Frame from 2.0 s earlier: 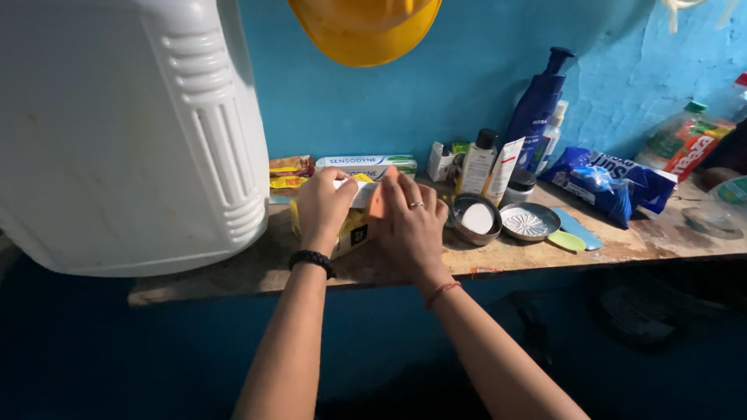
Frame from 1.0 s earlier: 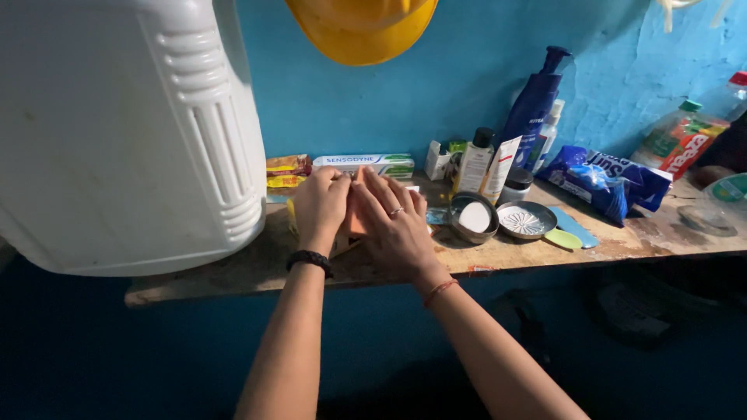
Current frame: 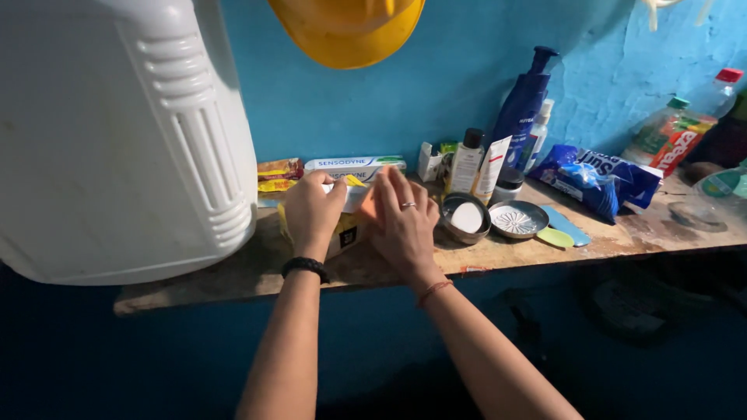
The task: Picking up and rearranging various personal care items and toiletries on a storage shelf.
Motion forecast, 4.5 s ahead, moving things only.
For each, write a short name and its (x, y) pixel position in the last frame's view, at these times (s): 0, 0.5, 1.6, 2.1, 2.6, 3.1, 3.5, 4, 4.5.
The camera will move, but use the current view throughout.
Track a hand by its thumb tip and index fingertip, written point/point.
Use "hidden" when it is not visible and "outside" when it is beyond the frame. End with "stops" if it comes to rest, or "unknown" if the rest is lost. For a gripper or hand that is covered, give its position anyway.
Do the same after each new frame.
orange sponge block: (373, 201) (372, 203) (378, 202) (386, 194) (375, 196) (359, 211) (375, 200) (368, 205) (368, 205)
left hand: (342, 179)/(331, 182) (342, 178)/(332, 179) (359, 193)/(349, 174) (345, 194)/(351, 186) (347, 187)/(349, 181) (342, 165)/(340, 189) (366, 188)/(348, 190) (341, 181)/(339, 183) (340, 181)/(336, 181)
right hand: (372, 223)/(385, 174) (375, 226)/(385, 175) (384, 209)/(376, 179) (386, 196)/(391, 174) (362, 219)/(367, 183) (353, 226)/(346, 183) (367, 222)/(380, 174) (361, 223)/(373, 172) (361, 228)/(368, 176)

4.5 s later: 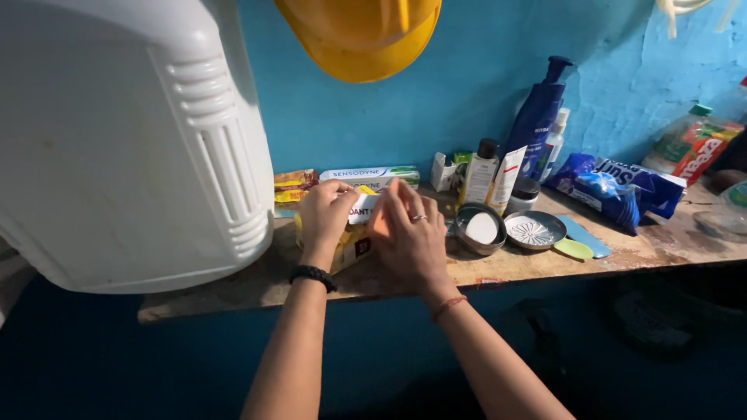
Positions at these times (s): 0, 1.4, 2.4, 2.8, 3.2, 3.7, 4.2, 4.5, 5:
orange sponge block: (383, 215) (403, 212) (422, 220) (433, 219) (463, 223) (480, 228) (491, 227) (489, 226) (500, 227)
white Dant Kanti toothpaste tube: (365, 209) (374, 207) (384, 208) stops
left hand: (355, 190)/(352, 190) (366, 206)/(361, 199) (379, 227)/(357, 199) (378, 226)/(355, 198) (370, 217)/(356, 198) (381, 217)/(360, 202) stops
right hand: (375, 237)/(384, 186) (396, 236)/(403, 182) (411, 250)/(419, 190) (421, 247)/(431, 192) (451, 251)/(466, 196) (460, 255)/(480, 198) (477, 252)/(490, 202) (475, 253)/(491, 202) (483, 253)/(500, 203)

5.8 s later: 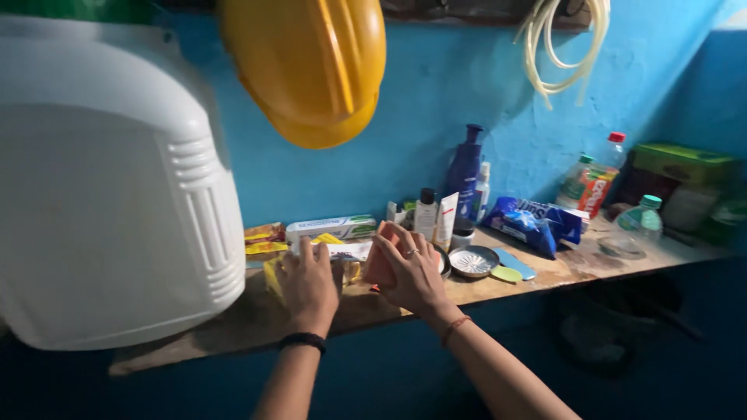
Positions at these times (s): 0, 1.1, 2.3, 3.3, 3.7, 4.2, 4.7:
orange sponge block: (381, 257) (364, 255) (373, 255) (426, 255) (413, 259) (355, 262) (341, 256)
white Dant Kanti toothpaste tube: (348, 252) (348, 252) (348, 252) (348, 257) (344, 256) (336, 249) (319, 246)
left hand: (323, 263)/(319, 243) (325, 275)/(318, 247) (339, 271)/(321, 247) (354, 275)/(321, 244) (349, 270)/(322, 241) (332, 259)/(338, 237) (316, 254)/(323, 227)
right hand: (381, 282)/(375, 236) (364, 279)/(359, 233) (365, 278)/(366, 234) (414, 289)/(418, 239) (403, 292)/(406, 241) (354, 290)/(353, 233) (350, 278)/(330, 225)

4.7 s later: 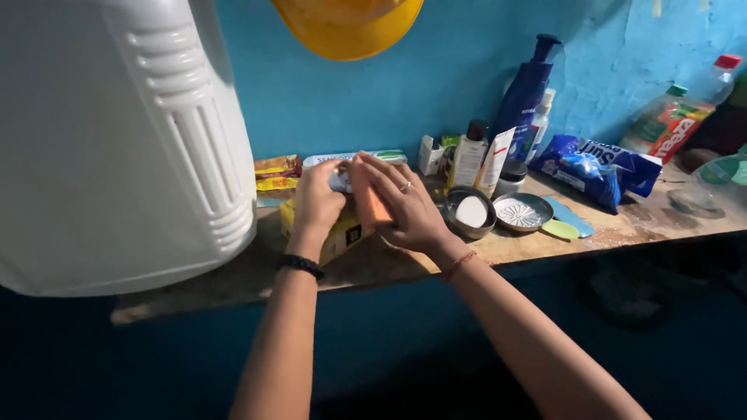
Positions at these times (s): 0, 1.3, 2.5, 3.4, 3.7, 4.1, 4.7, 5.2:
orange sponge block: (369, 196) (391, 191) (374, 208) (381, 196) (399, 179) (378, 194) (380, 191) (372, 206)
white Dant Kanti toothpaste tube: (342, 181) (368, 168) (377, 175) (367, 172) stops
left hand: (338, 191)/(347, 160) (354, 170)/(361, 157) (355, 177)/(368, 168) (360, 166)/(361, 160) (358, 162)/(363, 165) (365, 165)/(365, 163) (353, 172)/(361, 165) (351, 172)/(364, 168)
right hand: (378, 223)/(358, 158) (388, 207)/(389, 162) (371, 222)/(365, 172) (388, 214)/(393, 162) (399, 205)/(402, 158) (375, 228)/(373, 174) (377, 220)/(374, 172) (371, 245)/(361, 179)

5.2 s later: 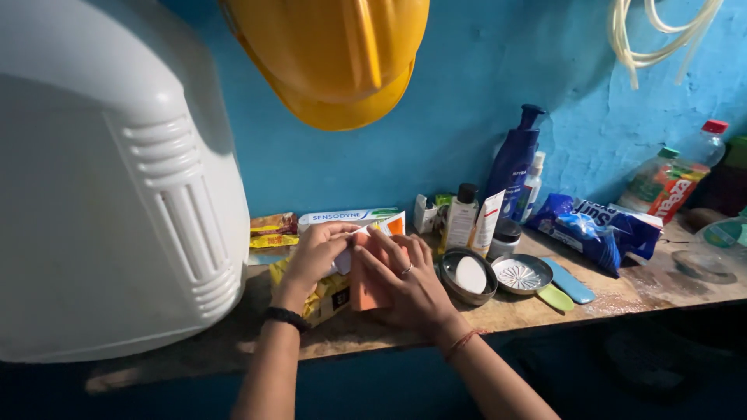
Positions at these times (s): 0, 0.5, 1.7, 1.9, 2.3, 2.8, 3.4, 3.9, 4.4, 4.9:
orange sponge block: (368, 273) (371, 268) (389, 247) (376, 259) (376, 258) (387, 253) (384, 271) (392, 259) (390, 259) (375, 266)
left hand: (349, 236)/(362, 231) (350, 239)/(361, 231) (352, 235)/(359, 224) (353, 235)/(360, 224) (355, 237)/(360, 225) (361, 240)/(361, 228) (363, 245)/(369, 229) (357, 245)/(368, 228) stops
right hand: (366, 313)/(356, 247) (372, 274)/(367, 240) (398, 263)/(395, 222) (379, 270)/(374, 234) (380, 267)/(377, 234) (392, 274)/(385, 229) (372, 287)/(367, 244) (381, 277)/(380, 235) (391, 266)/(389, 225) (365, 296)/(373, 228)

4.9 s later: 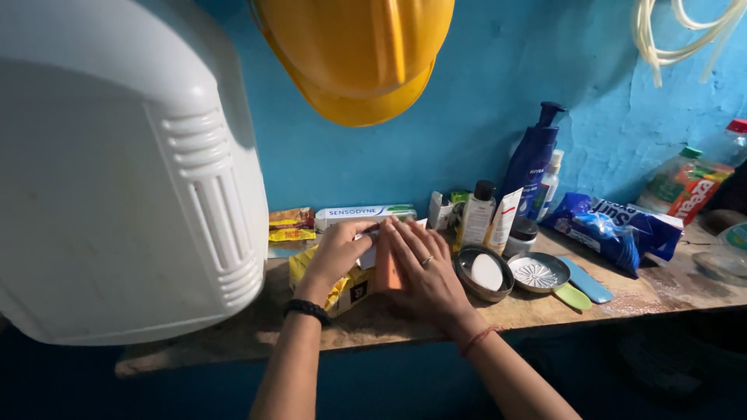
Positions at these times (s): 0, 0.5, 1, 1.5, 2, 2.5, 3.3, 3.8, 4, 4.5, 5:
orange sponge block: (391, 259) (408, 243) (409, 248) (400, 256) (405, 250) (414, 255) (409, 246) (403, 246) (397, 258) (392, 259) (400, 250)
white Dant Kanti toothpaste tube: (372, 245) (380, 243) (380, 244) (380, 246) (379, 251) (383, 249) (390, 239) (386, 237) (388, 232) (391, 225) (383, 237)
left hand: (372, 235)/(382, 220) (374, 235)/(380, 222) (373, 236)/(379, 225) (372, 238)/(381, 226) (372, 240)/(380, 233) (384, 262)/(389, 237) (379, 240)/(384, 235) (371, 244)/(384, 229) (370, 241)/(380, 220) (368, 237)/(379, 219) (371, 250)/(382, 222)
right hand: (380, 289)/(389, 222) (407, 260)/(411, 219) (402, 272)/(415, 218) (407, 257)/(406, 223) (410, 254)/(411, 213) (418, 259)/(419, 221) (412, 264)/(412, 222) (411, 259)/(411, 217) (408, 270)/(403, 224) (394, 277)/(385, 232) (405, 264)/(402, 221)

